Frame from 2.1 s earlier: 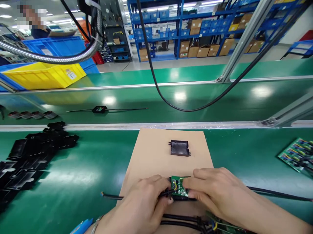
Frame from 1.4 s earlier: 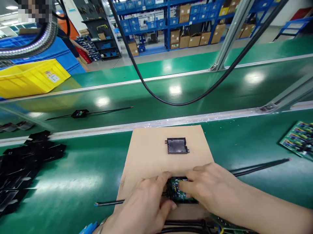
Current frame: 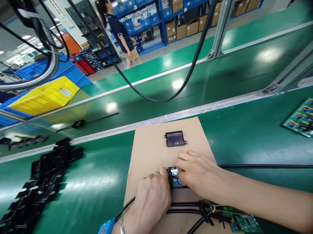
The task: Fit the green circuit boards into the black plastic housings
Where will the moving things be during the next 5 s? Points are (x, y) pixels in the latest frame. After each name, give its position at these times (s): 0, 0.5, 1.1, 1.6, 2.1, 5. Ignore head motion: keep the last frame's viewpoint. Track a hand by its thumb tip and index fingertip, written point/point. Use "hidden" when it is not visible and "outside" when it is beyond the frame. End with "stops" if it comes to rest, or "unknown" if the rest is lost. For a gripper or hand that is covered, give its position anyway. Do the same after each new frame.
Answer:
green circuit board with black cables: (177, 177) (177, 179) (178, 180) (180, 177) (181, 175) (175, 169)
black plastic housing: (176, 179) (177, 180) (177, 182) (174, 172) (182, 176) (175, 171)
left hand: (161, 182)/(165, 183) (160, 185)/(169, 183) (172, 185)/(175, 176) (171, 191)/(183, 184) (167, 193)/(181, 183) (156, 229)/(170, 207)
right hand: (182, 177)/(188, 183) (181, 195)/(182, 195) (179, 172)/(181, 175) (181, 177)/(176, 170) (205, 167)/(202, 171) (182, 180)/(169, 163)

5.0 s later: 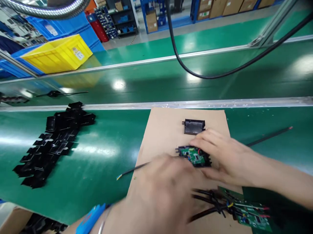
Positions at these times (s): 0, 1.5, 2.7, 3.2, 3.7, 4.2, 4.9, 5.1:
green circuit board with black cables: (194, 155) (152, 85) stops
black plastic housing: (194, 157) (152, 85) stops
black plastic housing: (194, 127) (195, 126) hidden (188, 164) (187, 166) stops
green circuit board with black cables: (252, 215) (252, 215) (184, 164) (187, 163) (186, 166) (186, 168) stops
left hand: (167, 202)/(184, 187) (199, 131)/(198, 110) (204, 165)/(202, 166) (171, 163)/(183, 159) (180, 176)/(188, 155) (182, 176)/(190, 158) stops
right hand: (201, 167)/(189, 148) (254, 185)/(239, 165) (195, 171)/(193, 166) (200, 169)/(201, 171) (203, 169)/(194, 167) (197, 164)/(196, 168) (206, 166)/(200, 167) (204, 166)/(197, 166)

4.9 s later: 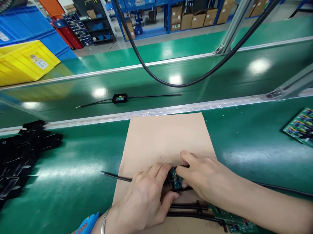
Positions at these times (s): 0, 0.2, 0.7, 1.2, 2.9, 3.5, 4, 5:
black plastic housing: (177, 179) (176, 179) (178, 179) (178, 179) (180, 181) (186, 177) stops
green circuit board with black cables: (177, 179) (176, 179) (177, 179) (177, 179) (180, 181) (185, 174) stops
left hand: (171, 192)/(174, 168) (170, 193)/(174, 169) (162, 180)/(167, 183) (169, 183)/(165, 188) (159, 185)/(172, 183) (177, 199)/(192, 185) (171, 193)/(190, 182) (181, 194)/(188, 188)
right hand: (193, 175)/(186, 179) (191, 176)/(184, 178) (181, 176)/(185, 180) (182, 175)/(183, 180) (174, 170)/(171, 170) (211, 179)/(207, 174) (206, 179)/(205, 189) (207, 175)/(207, 188)

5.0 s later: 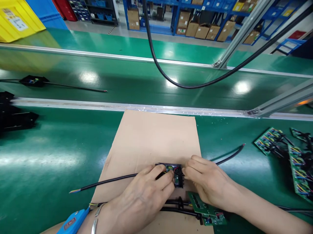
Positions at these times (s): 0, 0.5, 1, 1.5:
left hand: (167, 191)/(173, 185) (166, 190)/(176, 179) (159, 194)/(180, 176) (154, 169)/(165, 162)
right hand: (193, 174)/(191, 186) (186, 179)/(185, 184) (191, 176)/(185, 178) (193, 179)/(184, 177)

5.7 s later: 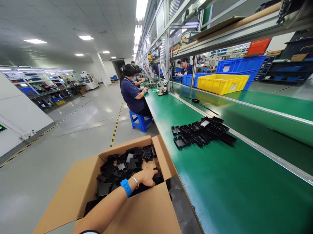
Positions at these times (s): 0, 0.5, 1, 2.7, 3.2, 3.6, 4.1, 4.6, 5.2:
black plastic housing: hidden (153, 169) outside hidden hidden hidden hidden hidden hidden
black plastic housing: hidden (153, 168) outside hidden hidden hidden hidden hidden hidden
black plastic housing: hidden hidden hidden (151, 157) (227, 204) hidden outside stops
black plastic housing: hidden hidden hidden (151, 155) (233, 204) hidden hidden hidden hidden
left hand: (157, 180)/(158, 175) (155, 170)/(154, 166) outside/(266, 232) (152, 157)/(151, 153) unknown

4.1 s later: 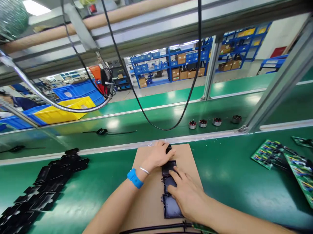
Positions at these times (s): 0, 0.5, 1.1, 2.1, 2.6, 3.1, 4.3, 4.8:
green circuit board with black cables: hidden (206, 221) (178, 199) (167, 211) (168, 215) (166, 213) stops
black plastic housing: (173, 207) (171, 212) (172, 220) (165, 214) (167, 217) (165, 215) stops
black plastic housing: (170, 185) (167, 193) (158, 186) stops
black plastic housing: (168, 150) (160, 158) stops
left hand: (173, 150)/(169, 146) (170, 198)/(175, 188) (178, 212)/(172, 220) (154, 223)/(159, 202) (162, 228)/(162, 204) (160, 229)/(161, 206) (146, 229)/(155, 227) (153, 224)/(161, 211)
right hand: (174, 195)/(170, 191) (222, 233)/(210, 219) (187, 192)/(186, 193) (176, 205)/(172, 209) (177, 216)/(171, 215) (178, 214)/(171, 214) (169, 211)/(170, 212) (167, 213)/(169, 213)

